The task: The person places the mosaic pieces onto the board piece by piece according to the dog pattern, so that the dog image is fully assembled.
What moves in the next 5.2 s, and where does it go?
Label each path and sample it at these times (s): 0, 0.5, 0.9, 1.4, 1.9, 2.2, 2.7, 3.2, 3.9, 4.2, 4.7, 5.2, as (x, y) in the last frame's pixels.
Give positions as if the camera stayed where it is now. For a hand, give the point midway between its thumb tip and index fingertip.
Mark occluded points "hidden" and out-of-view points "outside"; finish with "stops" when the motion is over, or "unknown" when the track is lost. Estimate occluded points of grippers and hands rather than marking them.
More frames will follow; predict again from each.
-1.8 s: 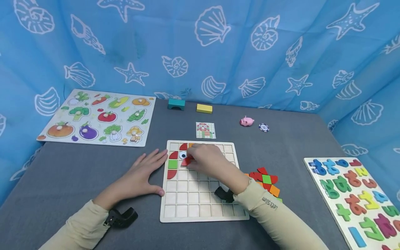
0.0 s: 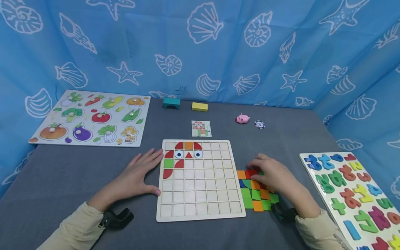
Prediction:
red quarter-circle tile: (250, 173) (249, 172) (248, 169) (229, 164) (182, 172) stops
right hand: (252, 174) (249, 173) (250, 173) (234, 167) (188, 173) (184, 174) (189, 171) (251, 162) (257, 164) (257, 169) (264, 166) (262, 165)

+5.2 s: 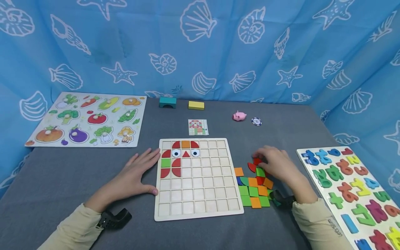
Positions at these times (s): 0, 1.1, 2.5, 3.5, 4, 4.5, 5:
red quarter-circle tile: (257, 161) (241, 155) (196, 162) stops
red quarter-circle tile: (252, 167) hidden hidden (247, 165) (222, 164) (197, 169) (196, 171)
right hand: (260, 162) (240, 157) (241, 162) (248, 167) (223, 167) (199, 171) (203, 169)

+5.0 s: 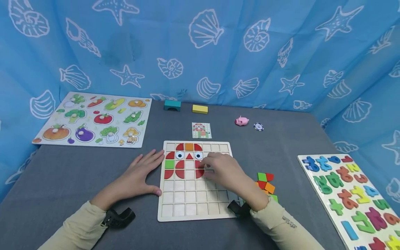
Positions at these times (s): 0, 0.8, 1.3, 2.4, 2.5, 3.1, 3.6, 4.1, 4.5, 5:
orange square tile: (241, 175) (241, 175) (241, 175) (192, 174) stops
green square tile: (246, 194) (246, 194) (246, 194) (246, 194) (246, 194) (246, 194) (246, 194) (247, 194) (226, 185) (192, 183)
right hand: (207, 171) (254, 172) (245, 176) (196, 175) (196, 176) (238, 168) (249, 193) (248, 197) (227, 187) (194, 185)

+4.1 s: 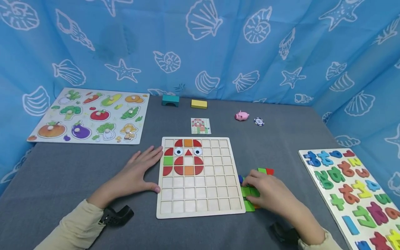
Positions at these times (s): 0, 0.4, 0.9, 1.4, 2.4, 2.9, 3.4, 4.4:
green square tile: (246, 191) (225, 182) (191, 180) stops
green square tile: (249, 206) (249, 206) hidden hidden (250, 204) (216, 192) (189, 193) (190, 193)
right hand: (248, 194) (226, 185) (193, 182) (193, 182) (250, 209) (216, 195) (190, 195) (254, 195)

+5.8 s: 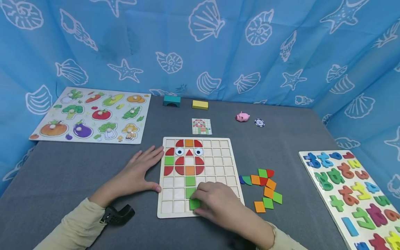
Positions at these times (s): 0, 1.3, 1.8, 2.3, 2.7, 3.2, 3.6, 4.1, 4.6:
orange square tile: (255, 180) (256, 180) (251, 175) (212, 179) (201, 181) stops
right hand: (197, 206) (253, 182) (253, 178) (215, 181) (203, 184) (239, 176) (246, 182) (203, 182) (235, 178)

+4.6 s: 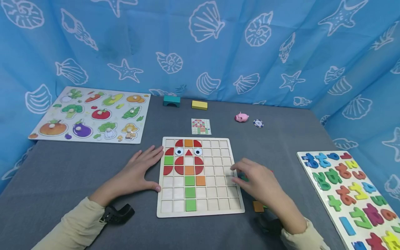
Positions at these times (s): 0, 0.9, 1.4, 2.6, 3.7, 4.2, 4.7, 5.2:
orange square tile: (270, 183) (271, 182) (221, 184) (201, 191) stops
orange square tile: (268, 194) (268, 194) (268, 194) (268, 194) (267, 196) (230, 180) (210, 179) (210, 180)
right hand: (234, 178) (271, 185) (223, 187) (208, 192) (266, 197) (230, 182) (209, 183) (232, 180)

